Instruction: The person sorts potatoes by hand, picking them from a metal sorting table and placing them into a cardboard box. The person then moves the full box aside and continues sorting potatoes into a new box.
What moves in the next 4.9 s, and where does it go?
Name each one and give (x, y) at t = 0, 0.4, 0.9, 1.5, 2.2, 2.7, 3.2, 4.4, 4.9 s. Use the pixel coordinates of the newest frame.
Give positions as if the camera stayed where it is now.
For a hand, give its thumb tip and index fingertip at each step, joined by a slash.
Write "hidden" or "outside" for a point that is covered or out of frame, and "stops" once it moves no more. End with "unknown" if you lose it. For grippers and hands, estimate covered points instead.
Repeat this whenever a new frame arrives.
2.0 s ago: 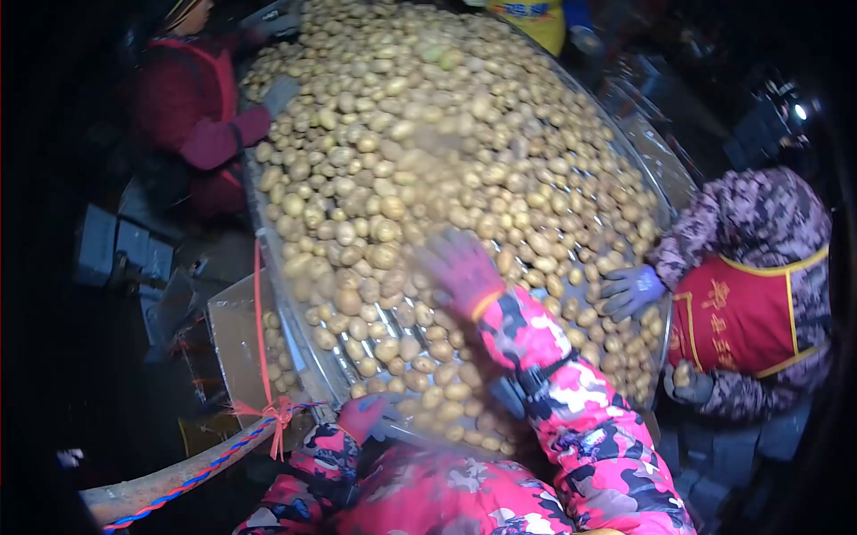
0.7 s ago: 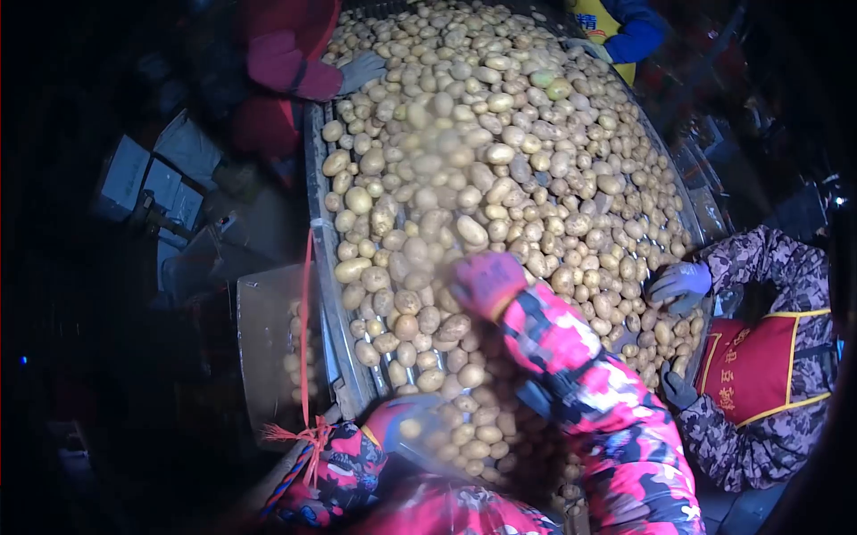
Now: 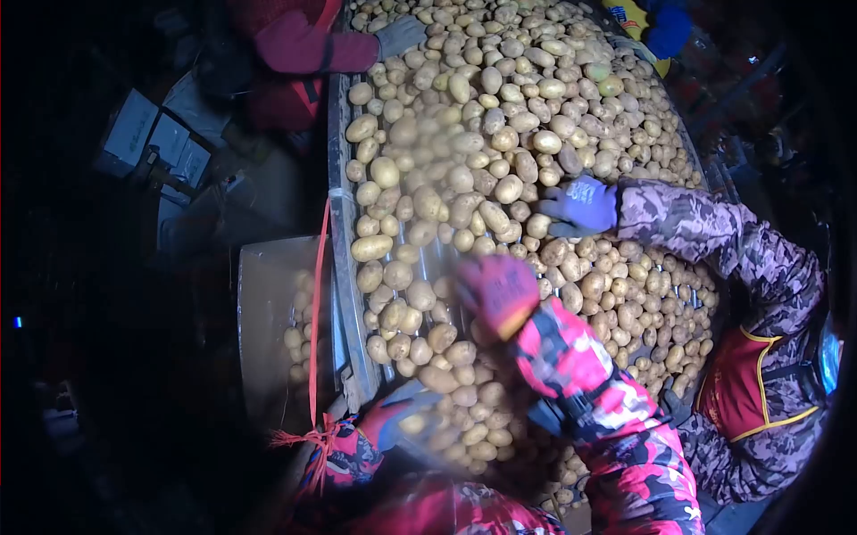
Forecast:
small oval yellow potato: (414, 424) (417, 405) (408, 428) (329, 491) (352, 500) outside hidden hidden hidden
small oval yellow potato: hidden (438, 349) (405, 404) (377, 450) (353, 488) (583, 534) hidden hidden hidden
left hand: (410, 405)/(427, 389) (428, 393)/(437, 362) (365, 383)/(420, 376) (333, 475)/(351, 467) (341, 503)/(354, 476) (462, 490)/(470, 462) (473, 387)/(483, 359) (526, 534)/(560, 518) (443, 420)/(461, 396)
right hand: (461, 299)/(459, 279) (439, 308)/(436, 285) (438, 280)/(429, 270) (379, 519)/(361, 507) (366, 479)/(343, 468) outside (514, 455)/(516, 443) outside/(549, 517) (600, 470)/(620, 456)

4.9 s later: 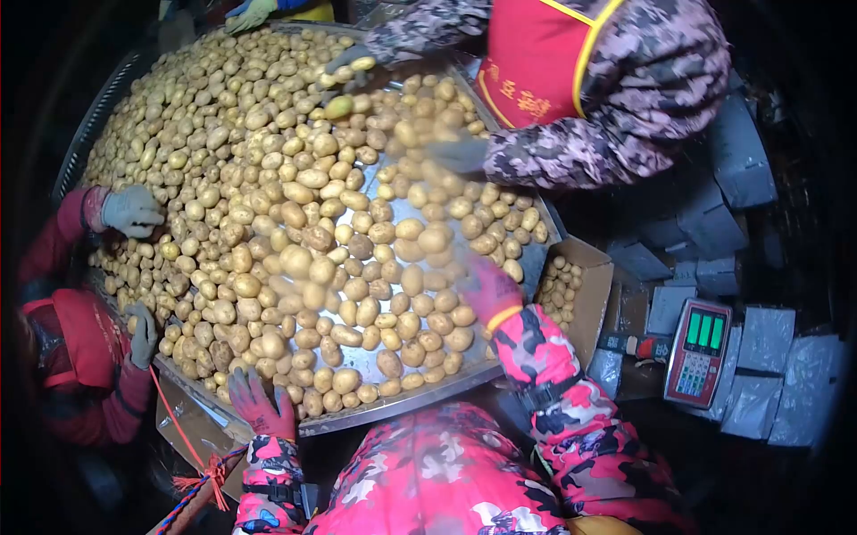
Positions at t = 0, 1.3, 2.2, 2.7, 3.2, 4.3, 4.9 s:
small tan potato: hidden hidden (467, 289) (565, 303) hidden hidden hidden
right hand: (458, 281)/(457, 249) (562, 300)/(566, 291) (469, 325)/(456, 296) (555, 321)/(568, 295) (446, 187)/(446, 167) (447, 123)/(459, 108) (291, 224)/(286, 219)

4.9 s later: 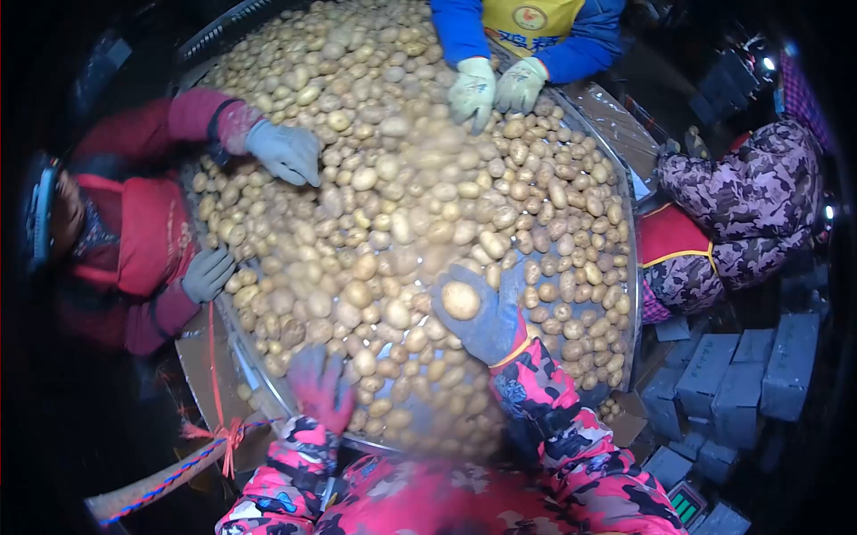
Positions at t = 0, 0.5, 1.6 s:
large round tan potato: (461, 300) (325, 453) hidden
left hand: (348, 386)/(339, 354) (303, 435)/(331, 424) (319, 341)/(292, 317)
right hand: (457, 294)/(446, 276) (392, 389)/(381, 362) (447, 398)/(454, 359)

